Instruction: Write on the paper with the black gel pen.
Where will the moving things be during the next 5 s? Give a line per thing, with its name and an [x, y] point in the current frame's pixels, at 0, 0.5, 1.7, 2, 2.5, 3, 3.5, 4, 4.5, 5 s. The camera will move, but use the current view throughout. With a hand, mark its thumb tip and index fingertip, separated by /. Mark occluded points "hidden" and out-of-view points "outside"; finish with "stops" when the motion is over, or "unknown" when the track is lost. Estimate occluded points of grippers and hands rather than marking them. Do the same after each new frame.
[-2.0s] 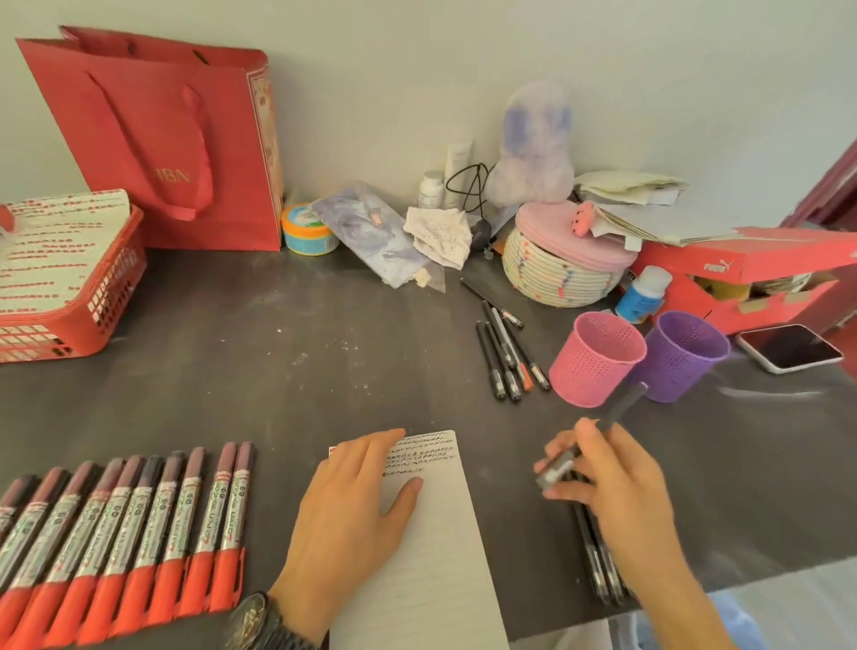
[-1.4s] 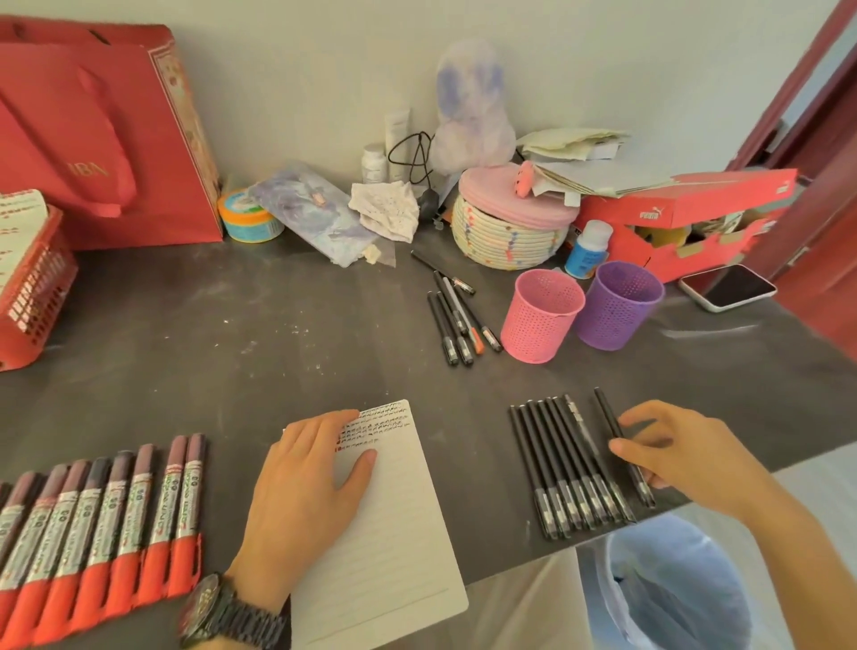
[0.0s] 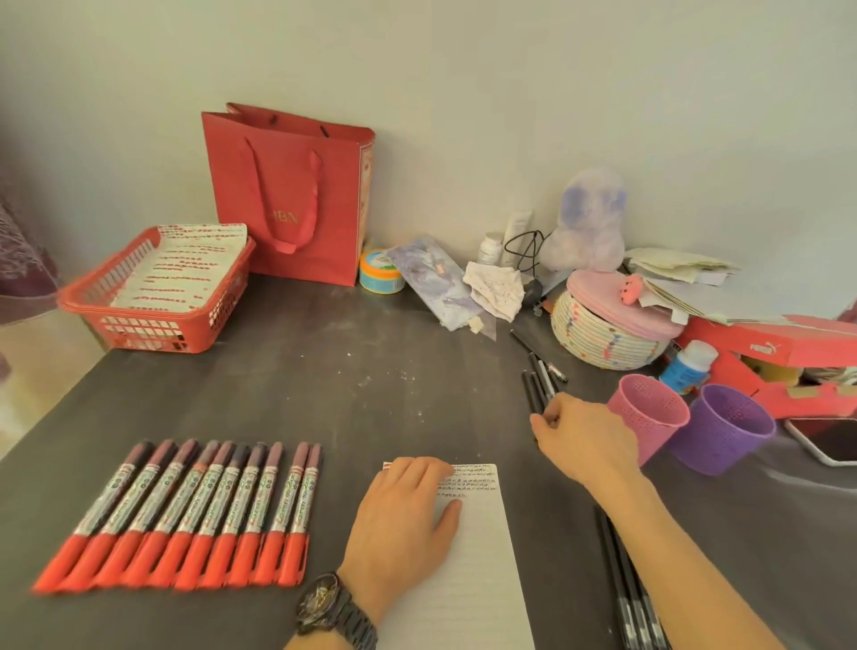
black gel pen: [533, 399] [524, 398] [526, 484] [543, 474] [531, 476] [526, 475] [527, 476] [527, 477] [528, 476] [541, 500]
left hand: [457, 500]/[453, 474] [458, 504]/[453, 470] [471, 493]/[417, 521] [454, 504]/[435, 498] [454, 507]/[446, 484] [454, 509]/[440, 491] [453, 511]/[440, 490] [453, 511]/[442, 489] [453, 511]/[443, 493] [442, 469]/[449, 481]
right hand: [535, 411]/[547, 420] [523, 408]/[526, 426] [520, 460]/[502, 482] [507, 438]/[502, 463] [488, 452]/[500, 489] [485, 455]/[493, 481] [488, 459]/[495, 482] [490, 459]/[495, 483] [492, 458]/[500, 483] [522, 475]/[511, 484]

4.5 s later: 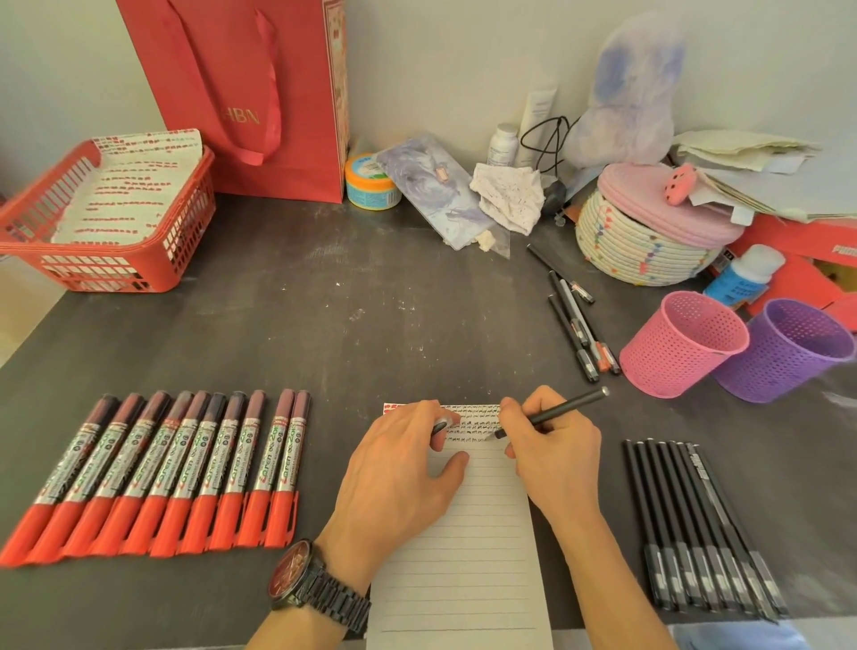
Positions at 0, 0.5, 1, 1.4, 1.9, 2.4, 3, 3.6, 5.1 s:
black gel pen: [549, 414] [569, 439] [563, 428] [557, 430] [540, 428] [526, 422] [527, 429] [521, 424] [768, 531]
left hand: [463, 459]/[450, 442] [446, 418]/[457, 428] [454, 424]/[455, 410] [456, 424]/[460, 413] [457, 424]/[466, 409] [457, 424]/[465, 408] [458, 438]/[468, 421] [453, 439]/[468, 423] [446, 445]/[459, 427]
right hand: [508, 398]/[516, 427] [543, 418]/[529, 432] [547, 407]/[528, 423] [547, 411]/[526, 421] [540, 419]/[517, 416] [528, 410]/[517, 417] [499, 421]/[497, 419] [476, 414]/[476, 417] [743, 516]/[752, 511]

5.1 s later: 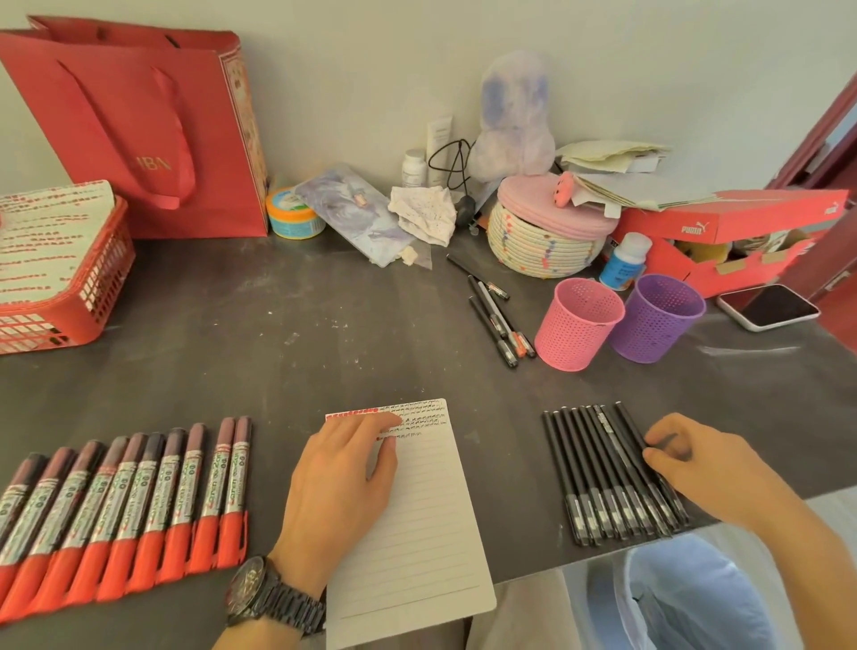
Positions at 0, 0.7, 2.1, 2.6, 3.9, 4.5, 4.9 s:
black gel pen: [493, 332] [493, 332] [477, 345] [453, 419] [488, 384] [472, 393] [470, 394]
left hand: [385, 443]/[394, 425] [387, 452]/[395, 432] [390, 446]/[394, 431] [417, 440]/[410, 409] [410, 451]/[379, 442] stops
right hand: [643, 457]/[648, 451] [629, 424]/[644, 434] [473, 358]/[468, 354] [439, 427]/[436, 418] [444, 360]/[456, 394] [436, 390]/[449, 417] [433, 390]/[444, 414]

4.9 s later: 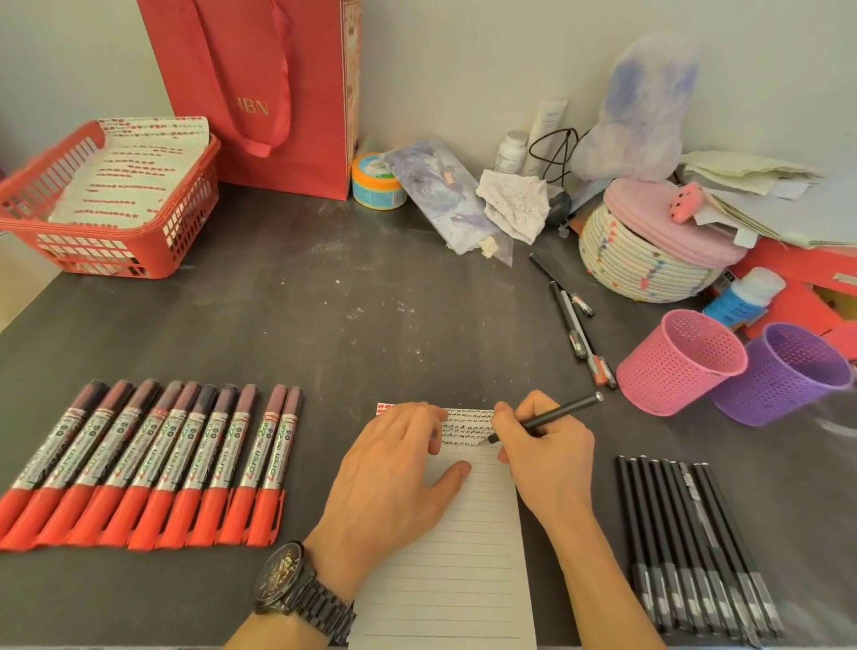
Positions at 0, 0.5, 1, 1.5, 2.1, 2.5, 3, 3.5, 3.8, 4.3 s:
black gel pen: [542, 418] [544, 418] [547, 419] [583, 422] [565, 441] [563, 444] [530, 439] [517, 434] [514, 435] [536, 430]
left hand: [465, 467]/[431, 452] [465, 467]/[431, 451] [464, 468]/[431, 453] [450, 452]/[428, 438] [441, 425]/[444, 411] [447, 431]/[453, 410] [445, 435]/[458, 418] [445, 436]/[457, 413] [448, 442]/[463, 418] [461, 461]/[466, 415]
right hand: [500, 404]/[508, 433] [502, 403]/[509, 435] [504, 404]/[512, 437] [534, 379]/[529, 419] [541, 421]/[527, 425] [544, 432]/[536, 434] [524, 432]/[519, 426] [539, 420]/[518, 426] [521, 425]/[506, 427] [495, 429]/[494, 422]

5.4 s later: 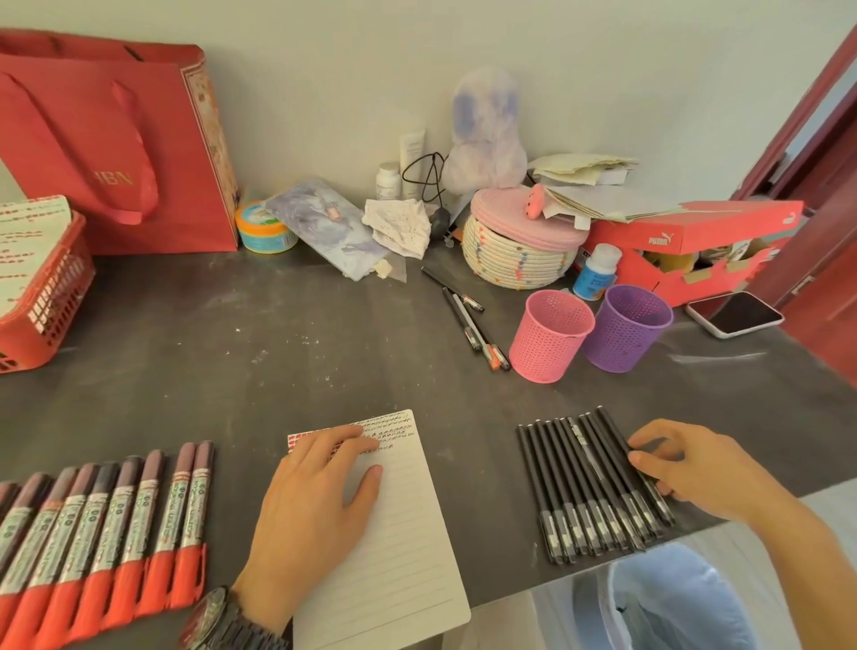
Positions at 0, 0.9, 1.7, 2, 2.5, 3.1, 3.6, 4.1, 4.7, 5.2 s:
black gel pen: [462, 319] [462, 319] [462, 319] [448, 326] [411, 415] [411, 447] [407, 454] [457, 419] [449, 412] [447, 412]
left hand: [372, 469]/[373, 452] [372, 473]/[374, 455] [368, 469]/[372, 447] [369, 469]/[374, 446] [387, 464]/[371, 423] [374, 456]/[355, 483] [385, 463]/[331, 508] [391, 474]/[363, 416] stops
right hand: [625, 455]/[629, 451] [565, 432]/[571, 434] [445, 336]/[459, 319] [454, 337]/[464, 335] [392, 421]/[392, 416] [397, 440]/[385, 440] [402, 443]/[389, 446] [422, 398]/[424, 413] [411, 406]/[422, 430] [409, 408]/[417, 430]

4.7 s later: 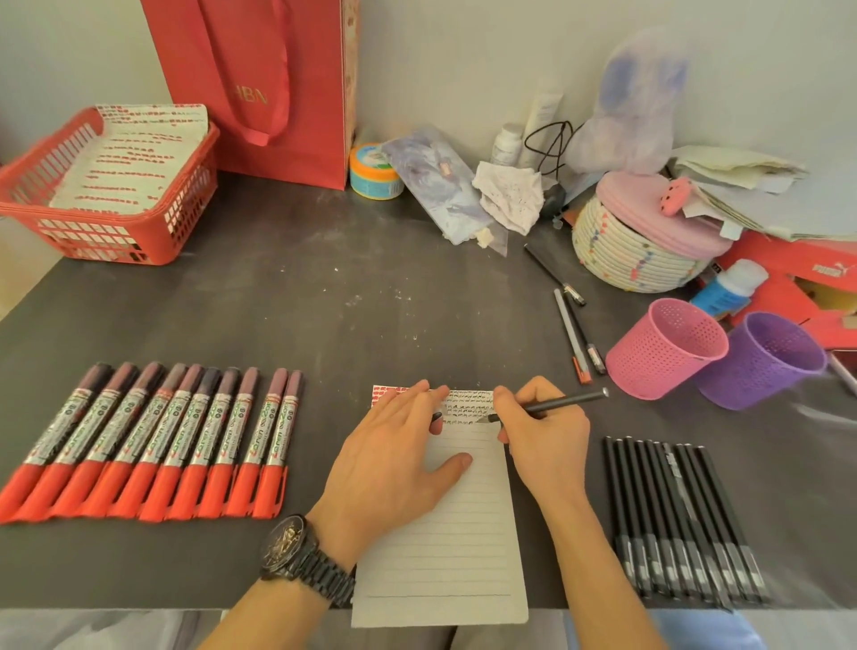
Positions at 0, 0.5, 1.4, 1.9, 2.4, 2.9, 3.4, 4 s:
black gel pen: [542, 406] [539, 405] [541, 403] [562, 405] [558, 427] [548, 434] [547, 436] [521, 428]
left hand: [467, 453]/[447, 386] [469, 453]/[447, 387] [469, 454]/[446, 388] [470, 446]/[449, 390] [448, 418]/[453, 397] [452, 430]/[445, 416] [455, 436]/[453, 418] [457, 432]/[462, 408]
right hand: [500, 389]/[508, 416] [497, 390]/[503, 415] [500, 390]/[504, 414] [519, 375]/[527, 410] [539, 412]/[526, 409] [532, 420]/[522, 420] [531, 424]/[525, 430] [521, 417]/[516, 422]

